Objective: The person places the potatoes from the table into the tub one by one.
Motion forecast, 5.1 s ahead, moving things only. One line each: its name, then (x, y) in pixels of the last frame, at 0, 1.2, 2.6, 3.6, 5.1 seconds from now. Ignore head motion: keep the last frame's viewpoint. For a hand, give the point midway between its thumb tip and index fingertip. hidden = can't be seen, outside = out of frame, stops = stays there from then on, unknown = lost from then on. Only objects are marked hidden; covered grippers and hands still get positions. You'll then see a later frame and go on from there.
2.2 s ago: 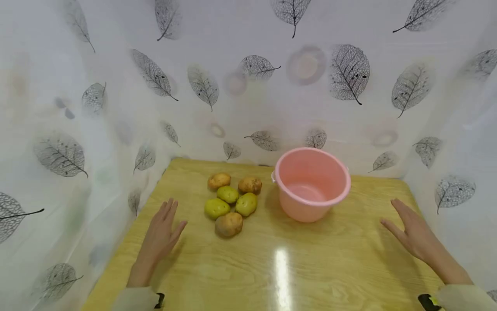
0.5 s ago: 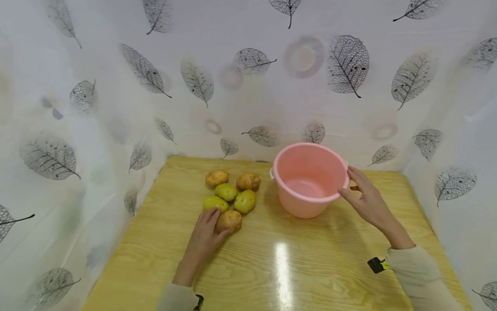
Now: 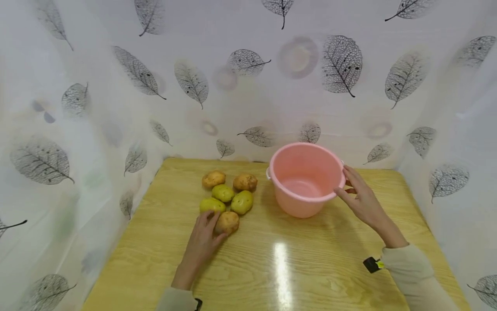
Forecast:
large brown potato: (228, 222) (231, 225) (223, 196) (209, 175) (251, 168)
left hand: (223, 224) (227, 227) (220, 199) (206, 178) (249, 170)

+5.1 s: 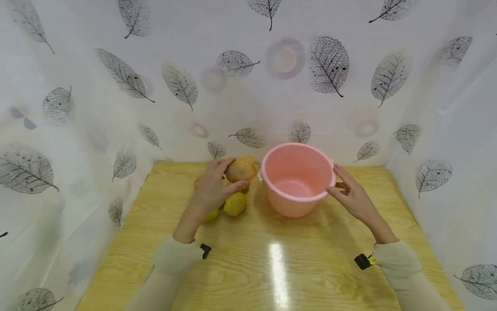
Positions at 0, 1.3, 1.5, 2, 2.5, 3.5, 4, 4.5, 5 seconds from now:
large brown potato: (242, 169) (305, 171) (310, 172) (311, 174) (309, 179) (300, 185) stops
left hand: (240, 171) (304, 172) (308, 173) (311, 174) (308, 179) (306, 177) (284, 169) (252, 169) (228, 180)

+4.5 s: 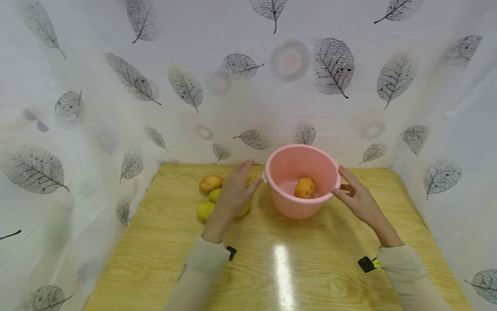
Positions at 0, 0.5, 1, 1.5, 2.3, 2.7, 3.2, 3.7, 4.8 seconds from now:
left hand: (257, 170) (233, 181) (228, 195) (231, 205) (236, 208) (238, 206) (241, 204) unknown

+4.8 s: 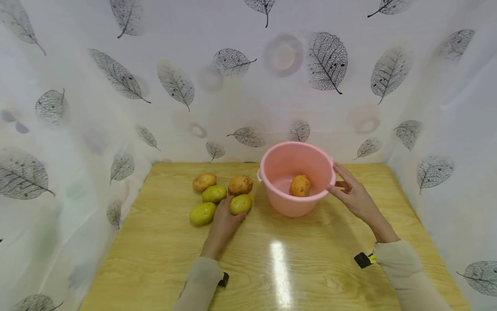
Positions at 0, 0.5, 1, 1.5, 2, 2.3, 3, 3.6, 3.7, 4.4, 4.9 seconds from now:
yellow-green potato: (241, 205) (235, 200) (228, 192) (224, 178) (219, 169) (220, 170) (225, 169) (246, 166) (251, 167) (277, 166) (292, 168)
left hand: (238, 204) (233, 200) (228, 192) (224, 179) (217, 170) (218, 170) (223, 169) (245, 167) (250, 166) (277, 167) (294, 168)

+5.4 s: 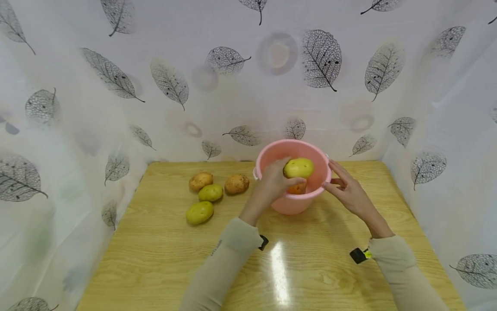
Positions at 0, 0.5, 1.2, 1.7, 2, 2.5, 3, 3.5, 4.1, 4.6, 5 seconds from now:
yellow-green potato: (299, 169) (301, 175) (299, 189) (300, 193) stops
left hand: (298, 168) (301, 177) (303, 183) (295, 169) (279, 165) (248, 169) (220, 178) (198, 188) (185, 195) (189, 202) (193, 207)

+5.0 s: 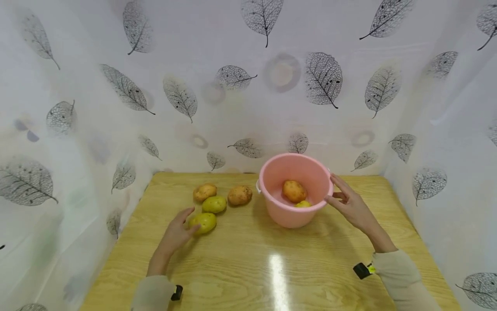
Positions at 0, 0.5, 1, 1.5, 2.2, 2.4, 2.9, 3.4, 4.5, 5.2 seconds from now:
yellow-green potato: (203, 224) (202, 224) (203, 224) (204, 224) (200, 224) (199, 222) (196, 217) (197, 211) (224, 189) (242, 179)
left hand: (196, 217) (199, 222) (200, 222) (200, 223) (197, 224) (195, 221) (194, 217) (194, 212) (220, 190) (240, 180)

